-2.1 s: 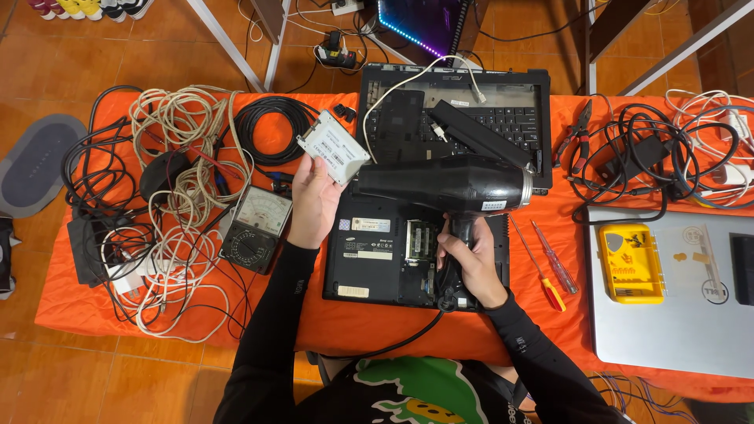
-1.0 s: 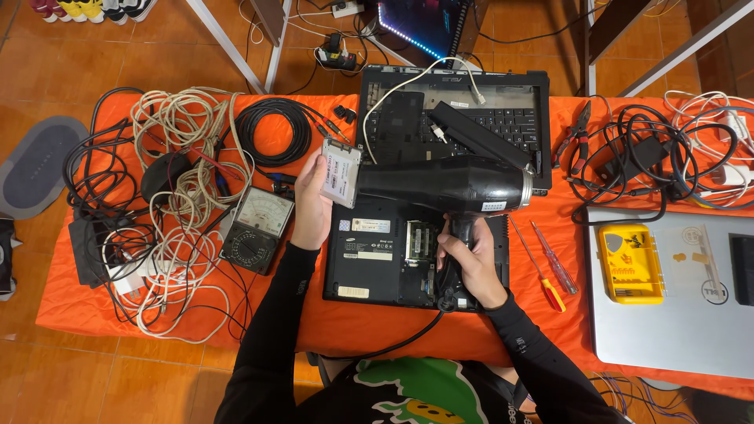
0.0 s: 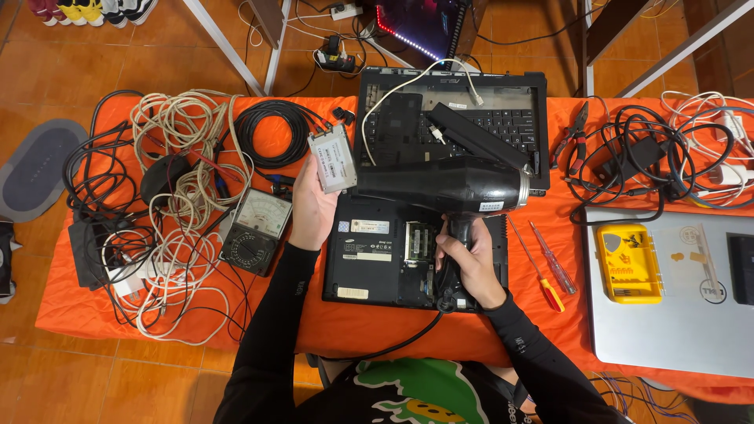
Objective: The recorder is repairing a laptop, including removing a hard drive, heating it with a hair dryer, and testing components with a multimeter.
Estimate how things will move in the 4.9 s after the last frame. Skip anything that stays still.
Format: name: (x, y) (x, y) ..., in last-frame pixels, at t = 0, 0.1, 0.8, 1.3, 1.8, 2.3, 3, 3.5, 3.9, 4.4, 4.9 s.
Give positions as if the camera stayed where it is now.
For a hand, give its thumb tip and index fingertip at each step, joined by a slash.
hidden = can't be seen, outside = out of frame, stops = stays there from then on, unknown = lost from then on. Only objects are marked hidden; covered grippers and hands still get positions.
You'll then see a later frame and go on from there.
silver hard drive in caddy: (333, 160) (332, 158) (330, 155) (336, 159) (349, 166) (349, 168) (344, 164) (343, 167) stops
left hand: (310, 159)/(328, 141) (307, 158)/(324, 138) (304, 153)/(333, 133) (319, 160)/(326, 135) (351, 177)/(345, 140) (345, 174)/(345, 140) (333, 167)/(333, 132) (337, 168)/(331, 139) (333, 168)/(340, 140) stops

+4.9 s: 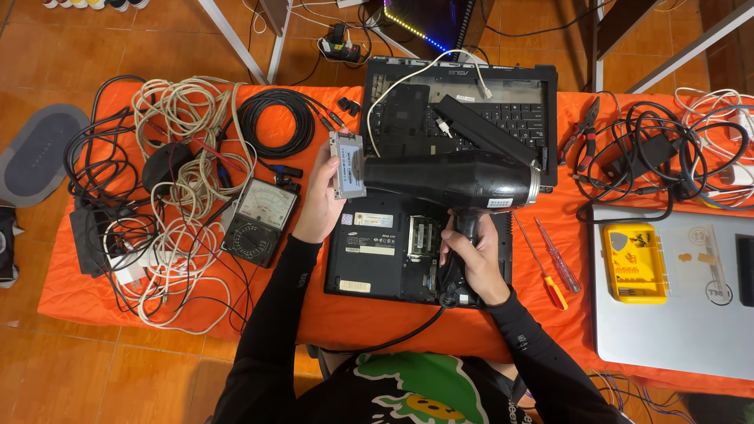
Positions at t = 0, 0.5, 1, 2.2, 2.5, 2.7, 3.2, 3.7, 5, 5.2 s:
silver hard drive in caddy: (349, 165) (350, 166) (349, 165) (350, 167) (350, 167) (353, 169) (324, 152) (321, 151) (327, 153) (328, 152)
left hand: (332, 160)/(345, 135) (333, 161)/(346, 138) (333, 162)/(346, 138) (333, 162)/(348, 136) (334, 163)/(349, 138) (346, 172)/(345, 132) (327, 161)/(308, 128) (347, 168)/(313, 132) (359, 165)/(317, 138) (358, 166)/(318, 135)

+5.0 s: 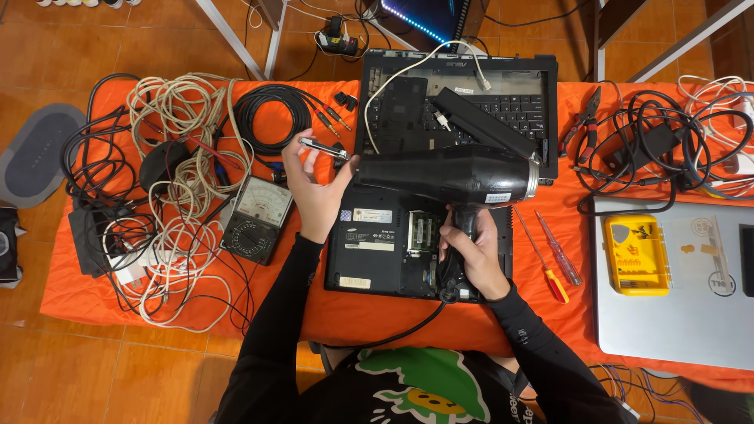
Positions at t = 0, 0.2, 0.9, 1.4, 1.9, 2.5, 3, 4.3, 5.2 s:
left hand: (357, 160)/(313, 133) (356, 161)/(314, 130) (357, 163)/(315, 130) (355, 164)/(315, 133) (356, 166)/(316, 134) (356, 164)/(316, 134) (357, 163)/(316, 134) (346, 162)/(297, 121) (349, 163)/(293, 127)

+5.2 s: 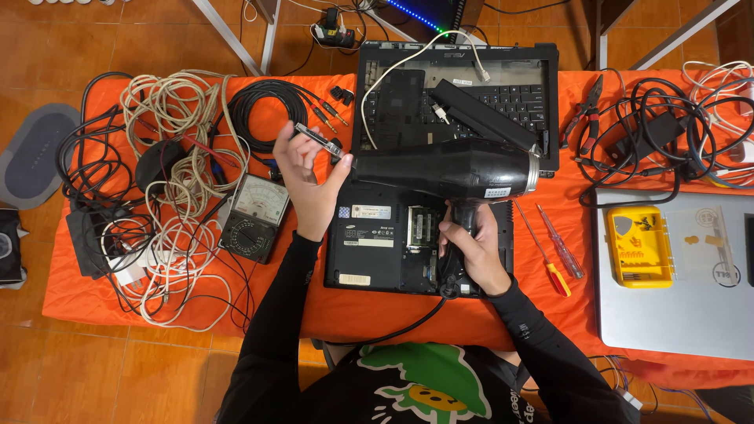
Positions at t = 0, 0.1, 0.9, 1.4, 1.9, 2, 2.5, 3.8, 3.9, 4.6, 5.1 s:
silver hard drive in caddy: (319, 141) (321, 140) (327, 147) (326, 148) (325, 149) (322, 151) (320, 154) (315, 149) (317, 154) (314, 161) (302, 167)
black hair dryer: (462, 171) (462, 171) (464, 171) (461, 171) (461, 172) (460, 172) (458, 173) (454, 182) (454, 184) (449, 188) (448, 193)
left hand: (347, 161)/(291, 125) (349, 162)/(299, 128) (301, 144)/(321, 128) (305, 144)/(326, 143) (320, 147)/(325, 129) (324, 150)/(323, 133) (330, 152)/(319, 134) (340, 162)/(300, 124) (344, 164)/(302, 125) (345, 169)/(303, 138) (333, 172)/(294, 146)
right hand: (445, 225)/(449, 204) (445, 225)/(449, 204) (447, 225)/(450, 204) (445, 226)/(449, 204) (444, 226)/(449, 206) (444, 226)/(450, 206) (443, 227)/(446, 206) (443, 232)/(445, 211) (443, 233)/(445, 212) (439, 236)/(442, 214) (442, 243)/(443, 222)

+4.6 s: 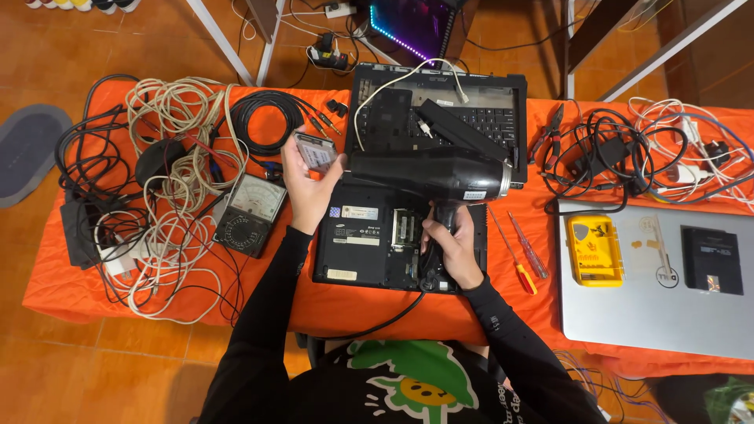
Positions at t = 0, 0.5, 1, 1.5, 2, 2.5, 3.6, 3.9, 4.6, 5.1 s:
silver hard drive in caddy: (316, 151) (304, 157) (218, 174) (202, 170) (216, 168) (348, 179) (440, 181) (445, 181) (443, 192) (440, 181)
black hair dryer: (442, 175) (440, 181) (388, 130) (297, 106) (291, 113) (299, 111) stops
left hand: (344, 160)/(307, 129) (332, 163)/(297, 136) (211, 182)/(194, 149) (188, 180)/(178, 152) (199, 179)/(196, 147) (343, 182)/(332, 149) (420, 187)/(419, 167) (425, 199)/(421, 163) (434, 219)/(423, 162) (427, 205)/(407, 147)
right hand: (429, 224)/(432, 204) (432, 230)/(433, 212) (385, 183)/(383, 171) (300, 136)/(301, 138) (300, 160)/(301, 149) (373, 205)/(375, 158) (452, 195)/(460, 170) (460, 193)/(468, 167) stops

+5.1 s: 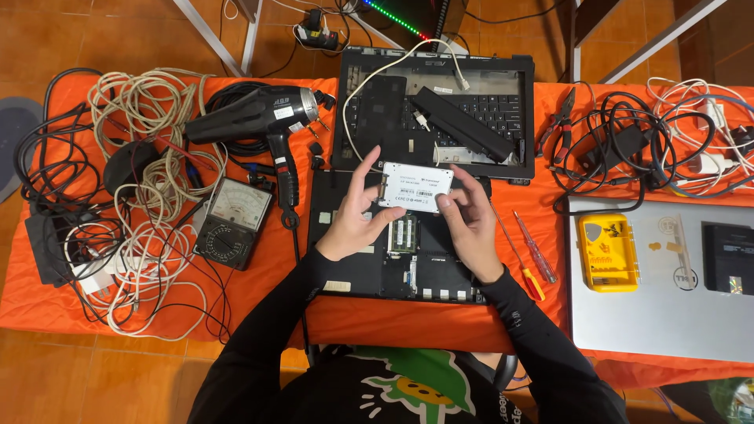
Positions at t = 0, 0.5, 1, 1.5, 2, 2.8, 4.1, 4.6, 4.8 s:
silver hard drive in caddy: (416, 187) (412, 185) (408, 188) (418, 191) (420, 219) (421, 233) (437, 230) (431, 224) (431, 224)
black multimeter probe: (193, 211) (193, 211) (193, 211) (193, 211) (193, 211) (193, 211) hidden (172, 210) (174, 212)
left hand: (402, 213)/(378, 151) (395, 198)/(385, 162) (390, 191)/(388, 167) (392, 194)/(392, 172) (405, 208)/(397, 161) (417, 213)/(421, 183) (189, 215)/(174, 202) (166, 215)/(157, 216) (173, 218)/(164, 211)
right hand: (441, 201)/(451, 169) (434, 206)/(447, 192) (425, 209)/(440, 197) (432, 200)/(438, 178) (430, 223)/(441, 188) (436, 226)/(446, 195) (455, 236)/(446, 218) (411, 216)/(393, 199) (293, 197)/(266, 173)

